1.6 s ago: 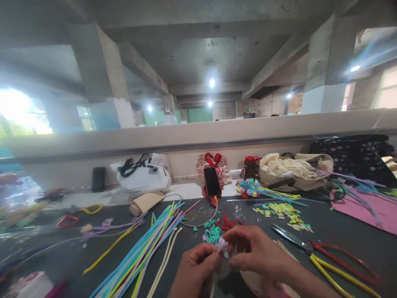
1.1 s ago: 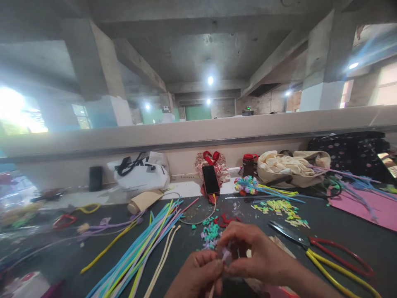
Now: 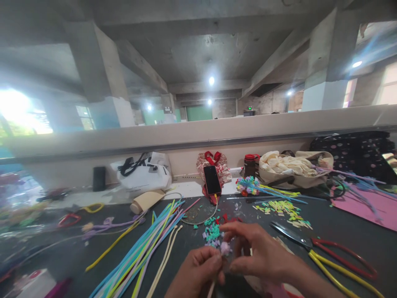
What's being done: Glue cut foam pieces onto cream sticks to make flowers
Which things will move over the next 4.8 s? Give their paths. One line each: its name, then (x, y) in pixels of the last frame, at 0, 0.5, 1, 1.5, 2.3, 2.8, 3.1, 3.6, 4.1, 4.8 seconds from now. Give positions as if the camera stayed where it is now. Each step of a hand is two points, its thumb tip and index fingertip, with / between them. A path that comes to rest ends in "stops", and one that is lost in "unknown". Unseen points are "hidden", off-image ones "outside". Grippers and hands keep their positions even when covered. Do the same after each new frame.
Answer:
cream stick with lilac flower head: (225, 249) (227, 251) (232, 262) (228, 263) (228, 250) (229, 252) (230, 255) (231, 254) (227, 247) (232, 254)
left hand: (220, 254)/(222, 272) (223, 255)/(228, 276) (232, 267)/(233, 289) (229, 262)/(229, 283) (226, 256)/(222, 267) (227, 255)/(224, 273) (228, 259)/(227, 280) (225, 257)/(227, 279) (225, 254)/(224, 268) (231, 258)/(226, 273)
right hand: (235, 272)/(219, 233) (237, 269)/(224, 247) (234, 276)/(224, 265) (230, 265)/(224, 265) (236, 272)/(220, 240) (234, 266)/(225, 247) (233, 266)/(225, 253) (233, 263)/(228, 256) (237, 269)/(222, 236) (238, 259)/(229, 256)

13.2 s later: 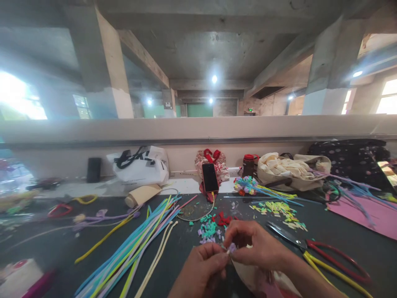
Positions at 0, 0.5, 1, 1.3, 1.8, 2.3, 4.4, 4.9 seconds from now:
cream stick with lilac flower head: (231, 249) (230, 253) (231, 254) (227, 245) (221, 238) (228, 245) (220, 242) (219, 242)
scissors with red and yellow handles: (308, 248) (308, 248) (308, 248) (308, 248) (308, 248) (308, 248) (312, 251) (285, 243)
left hand: (230, 253)/(225, 264) (230, 254)/(226, 264) (234, 256)/(227, 263) (227, 247)/(222, 258) (219, 241)/(220, 255) (225, 249)/(224, 267) (222, 251)/(215, 254) (219, 248)/(212, 251)
right hand: (233, 259)/(227, 250) (232, 259)/(229, 256) (237, 258)/(229, 256) (236, 263)/(221, 240) (233, 225)/(237, 234) (231, 262)/(225, 243) (328, 266)/(313, 253) unknown

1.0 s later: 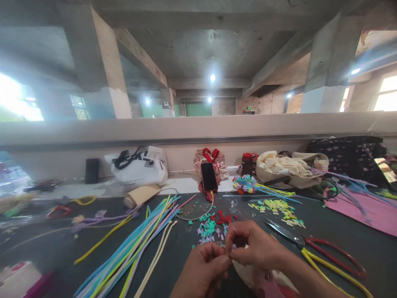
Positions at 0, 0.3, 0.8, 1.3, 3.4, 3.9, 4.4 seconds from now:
cream stick with lilac flower head: (229, 252) (226, 243) (220, 236) (226, 244) (218, 241) (217, 241) (214, 238)
scissors with red and yellow handles: (306, 246) (306, 246) (306, 246) (306, 246) (310, 247) (283, 241) (247, 232)
left hand: (232, 254)/(225, 261) (225, 245)/(220, 257) (217, 240)/(218, 253) (224, 248)/(222, 265) (220, 250)/(214, 253) (217, 247)/(211, 250) (215, 241)/(208, 248)
right hand: (235, 256)/(227, 255) (234, 261)/(220, 239) (232, 224)/(235, 232) (229, 261)/(223, 242) (326, 262)/(311, 250) unknown

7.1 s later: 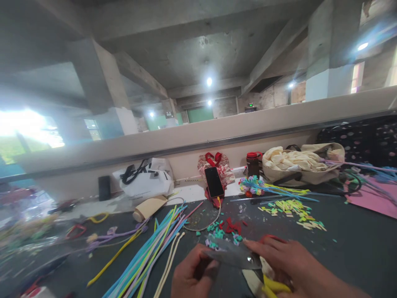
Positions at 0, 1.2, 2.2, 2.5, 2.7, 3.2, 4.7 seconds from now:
cream stick with lilac flower head: hidden (215, 261) (217, 260) (217, 249) (213, 245) (215, 262) (219, 259)
scissors with red and yellow handles: (261, 265) (262, 262) (262, 260) (268, 239) (262, 245) (256, 258) (254, 259)
right hand: (272, 287)/(248, 249) (286, 273)/(250, 247) (282, 272)/(251, 245) (277, 259)/(255, 226) (272, 263)/(252, 230) (272, 273)/(249, 244) (272, 274)/(247, 244)

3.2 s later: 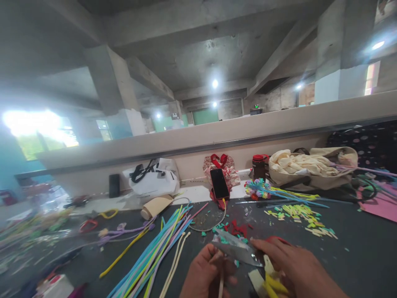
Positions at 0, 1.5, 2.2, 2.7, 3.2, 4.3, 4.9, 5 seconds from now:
cream stick with lilac flower head: (222, 262) (225, 260) (216, 247) (222, 250) (234, 260) (235, 263) (234, 260) (236, 263)
scissors with red and yellow handles: (263, 262) (260, 262) (258, 262) (307, 243) hidden (336, 268) stops
left hand: (225, 248)/(225, 257) (230, 256)/(227, 258) (225, 253)/(219, 260) (225, 261)/(220, 263) (236, 274)/(229, 277) (237, 272)/(230, 276) (235, 269)/(235, 279) (235, 269)/(236, 279)
right hand: (279, 278)/(256, 246) (279, 279)/(254, 246) (273, 280)/(252, 249) (320, 259)/(299, 232) unknown

